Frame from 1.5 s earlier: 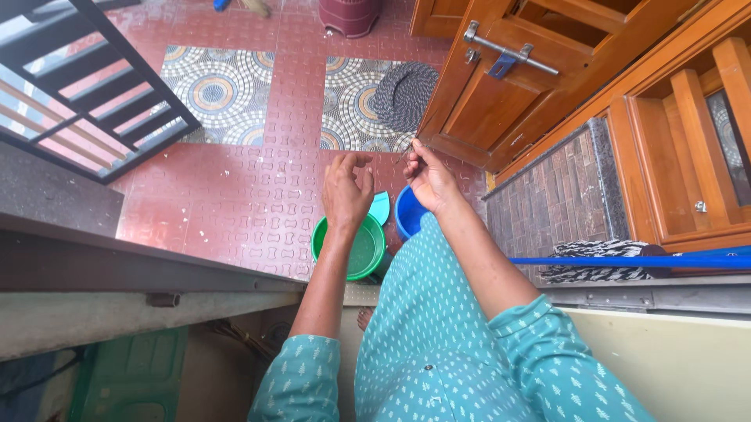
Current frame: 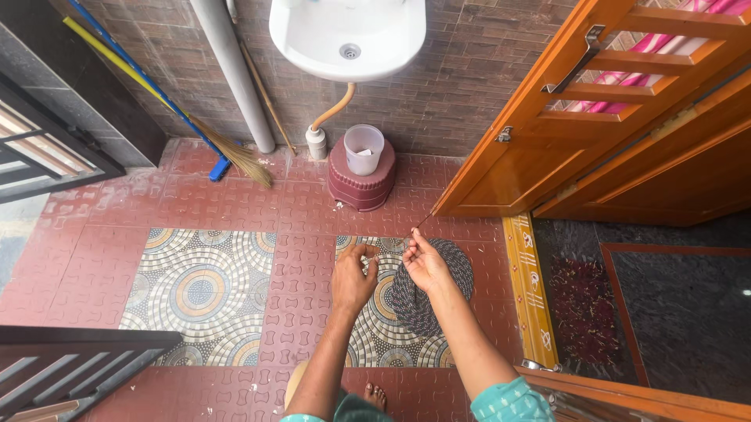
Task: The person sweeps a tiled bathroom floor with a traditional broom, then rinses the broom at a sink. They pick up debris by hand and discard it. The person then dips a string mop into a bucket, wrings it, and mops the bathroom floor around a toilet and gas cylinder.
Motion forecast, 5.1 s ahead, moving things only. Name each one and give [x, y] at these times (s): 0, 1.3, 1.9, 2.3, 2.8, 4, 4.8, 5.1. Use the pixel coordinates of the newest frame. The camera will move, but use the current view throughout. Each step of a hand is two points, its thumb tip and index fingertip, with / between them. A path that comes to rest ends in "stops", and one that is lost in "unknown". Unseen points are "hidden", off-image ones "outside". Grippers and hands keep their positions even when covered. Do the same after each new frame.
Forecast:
left hand: [375, 257]/[373, 251] [341, 143]/[340, 141] [389, 127]/[393, 125] [435, 226]/[444, 227] outside outside outside outside
right hand: [417, 230]/[412, 230] [374, 120]/[380, 119] [419, 138]/[415, 143] [453, 248]/[447, 247] outside outside outside outside

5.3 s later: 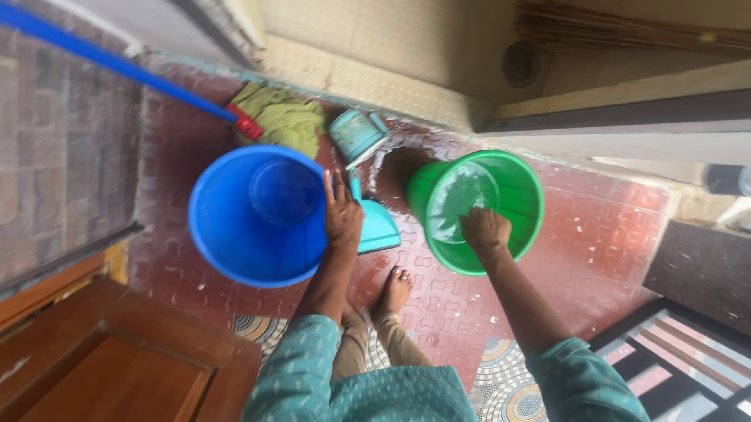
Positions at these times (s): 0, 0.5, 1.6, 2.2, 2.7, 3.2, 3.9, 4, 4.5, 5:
turquoise dustpan: [372, 224] [372, 224] [376, 198] [391, 186] [380, 163] [300, 184] outside outside outside outside
pale teal plastic mug: [358, 136] [358, 136] [358, 136] [360, 128] [311, 158] [276, 236] [269, 252] [263, 283] [271, 259] [271, 259]
blue plastic bucket: [263, 216] [229, 220] [166, 213] stops
left hand: [360, 204]/[358, 189] [313, 206]/[314, 187] [345, 165]/[338, 150] [353, 145]/[360, 125] [296, 175]/[272, 162] [269, 274]/[257, 277] [257, 331]/[238, 319] [252, 385]/[231, 377] outside outside
right hand: [464, 219]/[471, 224] [382, 226]/[384, 219] [381, 209]/[388, 203] [393, 194]/[401, 188] [447, 150]/[456, 143] [381, 163]/[391, 154] [221, 386]/[213, 361] outside/[196, 420] outside outside

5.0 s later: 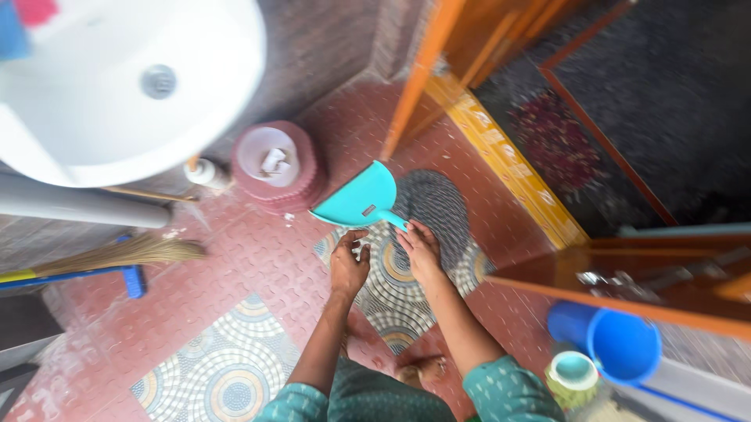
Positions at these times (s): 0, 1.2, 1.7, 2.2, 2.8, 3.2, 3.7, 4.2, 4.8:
turquoise dustpan: [361, 200] [259, 130] hidden hidden hidden hidden hidden hidden hidden
green cloth mop with blue handle and red clamp: [681, 404] [681, 404] [681, 404] [681, 404] [681, 404] outside outside outside outside
left hand: [367, 246]/[365, 233] [380, 215]/[387, 206] outside outside outside outside outside outside outside
right hand: [410, 227]/[409, 222] [399, 213]/[393, 200] outside/[723, 406] outside outside outside outside outside outside

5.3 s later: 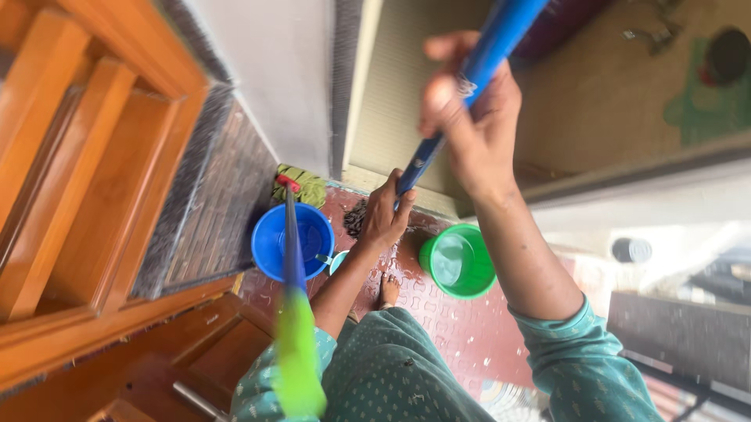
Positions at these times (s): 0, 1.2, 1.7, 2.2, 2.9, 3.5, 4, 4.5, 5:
black-and-white string mop with blue handle: [419, 162] [368, 139] [371, 139] [419, 167] [553, 225] [538, 232] [548, 232] [542, 231] [534, 231]
green cloth mop with blue handle and red clamp: [292, 252] [241, 99] [230, 93] [284, 172] stops
left hand: [415, 193]/[407, 188] [250, 126]/[247, 112] [243, 120]/[252, 117] [386, 192]/[385, 183] [532, 244]/[553, 216] [533, 255]/[539, 224] [550, 267]/[544, 241] [526, 266]/[520, 234] [524, 271]/[516, 241]
right hand: [453, 85]/[444, 64] [315, 136]/[330, 168] [321, 138]/[333, 166] [374, 154]/[381, 181] [569, 214]/[564, 224] [568, 241]/[571, 237] [592, 250]/[591, 244] [599, 246]/[600, 242] [564, 257]/[561, 251]

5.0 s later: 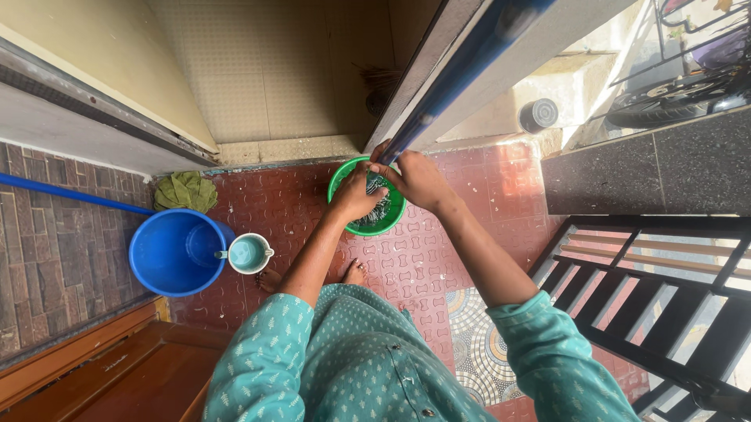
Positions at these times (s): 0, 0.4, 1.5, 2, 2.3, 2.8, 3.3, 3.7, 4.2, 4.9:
black-and-white string mop with blue handle: [399, 143] [402, 152] [456, 188] [411, 227] [406, 239] [391, 242] [399, 244] [408, 255] [419, 267] [372, 254]
left hand: [385, 192]/[370, 164] [383, 198]/[367, 165] [453, 166]/[467, 159] [370, 224]/[371, 223] [390, 218]/[390, 225] [391, 232]/[385, 232] [389, 258]/[389, 259] [348, 210]/[365, 214] [364, 178]/[380, 179] [393, 178]/[384, 168]
right hand: [371, 169]/[375, 162] [378, 168]/[385, 161] [385, 187]/[387, 186] [417, 232]/[419, 233] [426, 247]/[424, 256] [405, 198]/[378, 216] [397, 193]/[377, 192] [414, 218]/[392, 218] [428, 225]/[404, 229] [372, 214]/[383, 203]

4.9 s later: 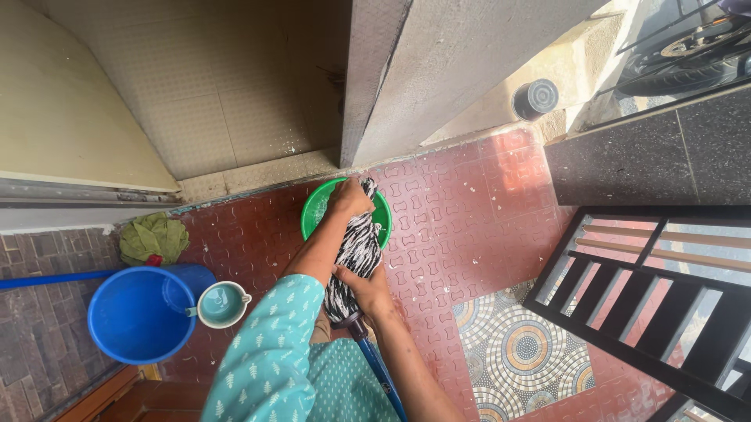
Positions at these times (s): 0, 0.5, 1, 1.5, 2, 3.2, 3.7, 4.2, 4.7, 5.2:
black-and-white string mop with blue handle: [349, 307] [362, 326] [387, 323] [392, 330] [370, 334] [364, 283] [369, 251] [375, 240] [397, 228] [329, 243]
left hand: [367, 207]/[357, 194] [372, 196]/[365, 187] [349, 182]/[333, 156] [339, 181]/[351, 155] [378, 193]/[362, 151] [369, 175]/[338, 138] [365, 266]/[362, 240] [389, 218]/[382, 218] [349, 189]/[367, 197] [261, 194]/[290, 198]
right hand: [336, 270]/[352, 248] [346, 253]/[351, 242] [384, 264]/[364, 271] [393, 269]/[367, 267] [342, 288]/[353, 250] [336, 240]/[357, 208] [333, 183]/[358, 157] [353, 197]/[382, 161] [399, 276]/[399, 270] [340, 256]/[326, 238]

